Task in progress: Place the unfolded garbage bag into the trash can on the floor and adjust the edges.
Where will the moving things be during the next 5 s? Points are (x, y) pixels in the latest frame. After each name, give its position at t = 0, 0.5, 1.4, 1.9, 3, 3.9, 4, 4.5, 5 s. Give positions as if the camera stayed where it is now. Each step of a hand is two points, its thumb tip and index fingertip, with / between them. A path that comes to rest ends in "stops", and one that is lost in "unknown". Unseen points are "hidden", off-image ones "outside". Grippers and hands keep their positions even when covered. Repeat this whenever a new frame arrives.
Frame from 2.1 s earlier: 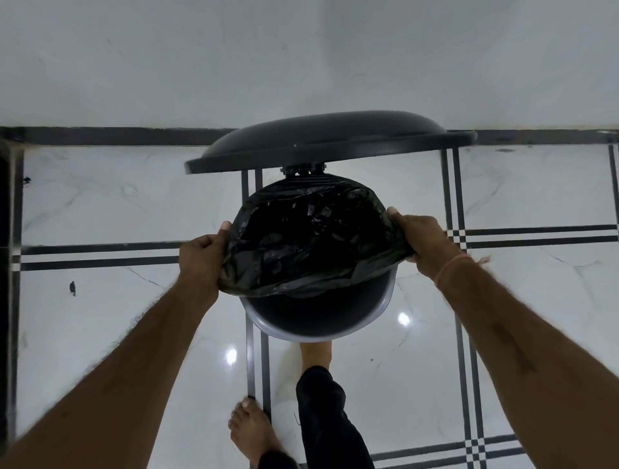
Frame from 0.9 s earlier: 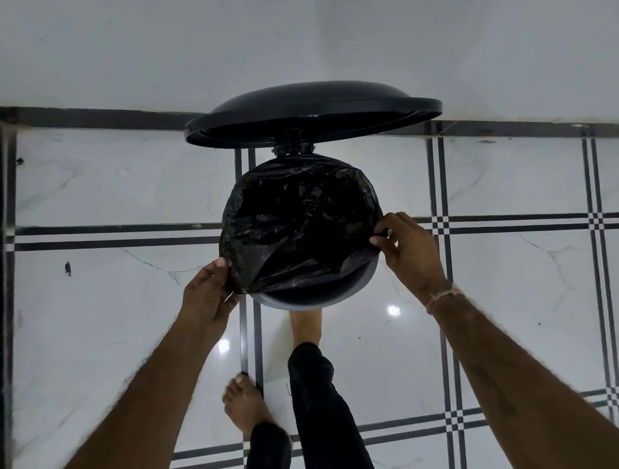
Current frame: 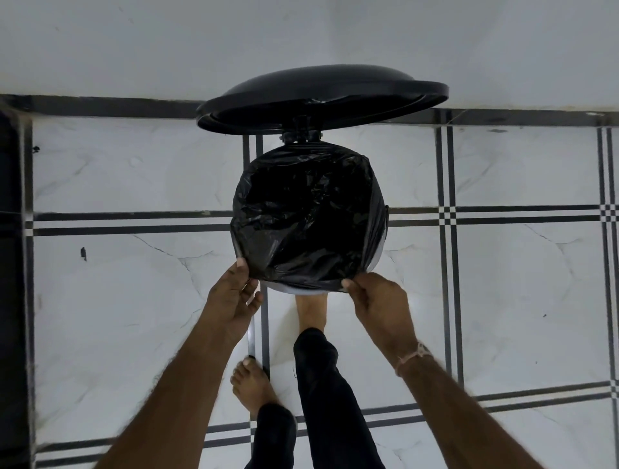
left hand: (247, 258)/(252, 265) (258, 275)/(262, 280) (242, 249)/(259, 254) (244, 251)/(254, 257) (236, 230)/(247, 238) (254, 157)/(254, 169) (255, 154)/(253, 168) (249, 147)/(257, 165) (239, 183)/(255, 190)
right hand: (348, 277)/(356, 291) (328, 285)/(329, 294) (360, 273)/(346, 280) (368, 270)/(361, 276) (385, 222)/(375, 231) (356, 145)/(358, 161) (355, 144)/(356, 160) (355, 135)/(353, 160) (381, 163)/(360, 182)

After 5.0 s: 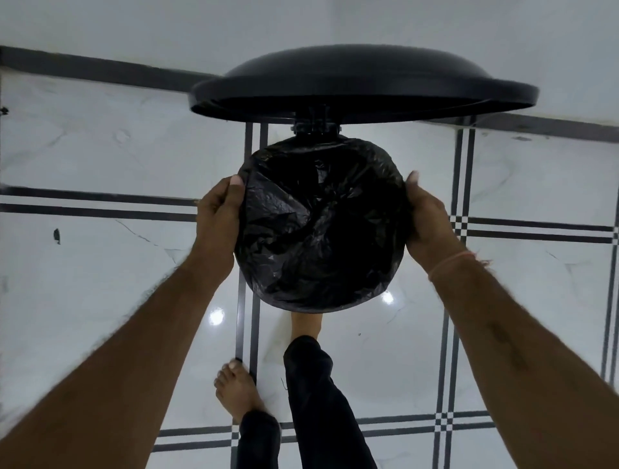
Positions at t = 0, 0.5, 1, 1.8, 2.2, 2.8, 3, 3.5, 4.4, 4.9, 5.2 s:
left hand: (241, 179)/(259, 188) (240, 177)/(259, 199) (240, 178)/(245, 211) (239, 177)/(252, 208) (240, 178)/(240, 213) (241, 177)/(243, 212) (240, 177)/(245, 212) (242, 167)/(244, 169) (229, 190)/(246, 211) (229, 228)/(243, 239) (228, 250)/(255, 254)
right hand: (407, 171)/(378, 188) (355, 197)/(356, 186) (284, 215)/(285, 213) (282, 229)/(281, 197) (294, 245)/(299, 234) (304, 196)/(312, 185) (336, 225)/(350, 201) (363, 190)/(385, 160) (403, 194)/(388, 216) (399, 249)/(384, 247) (402, 271)/(375, 267)

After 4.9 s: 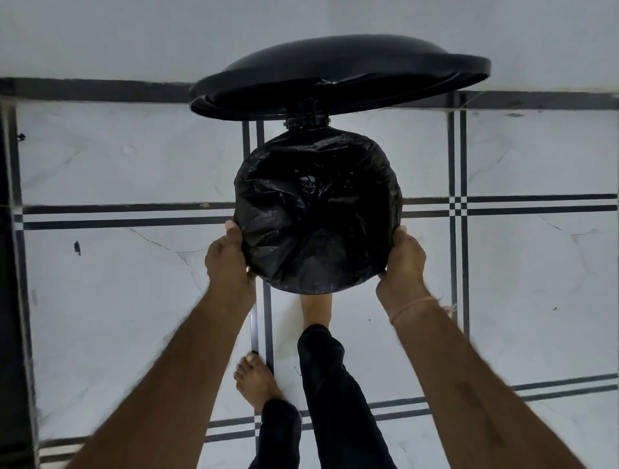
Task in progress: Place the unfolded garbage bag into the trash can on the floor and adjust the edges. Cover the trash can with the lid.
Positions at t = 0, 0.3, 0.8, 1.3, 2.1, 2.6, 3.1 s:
black garbage bag: (317, 210) (316, 211) (317, 210) (319, 210) (330, 223) hidden hidden
round black trash can lid: (339, 77) (339, 77) (339, 77) (339, 77) (342, 101) (325, 221) (321, 219)
left hand: (232, 221)/(246, 230) (233, 241)/(259, 244) (258, 265)/(280, 260) (240, 245)/(259, 248) (252, 45)/(239, 92) (303, 258)/(249, 213) (289, 258)/(242, 212)
right hand: (395, 227)/(381, 227) (399, 248)/(374, 248) (349, 272)/(330, 268) (411, 234)/(381, 235) (424, 38)/(409, 83) (357, 244)/(396, 205) (350, 247)/(400, 214)

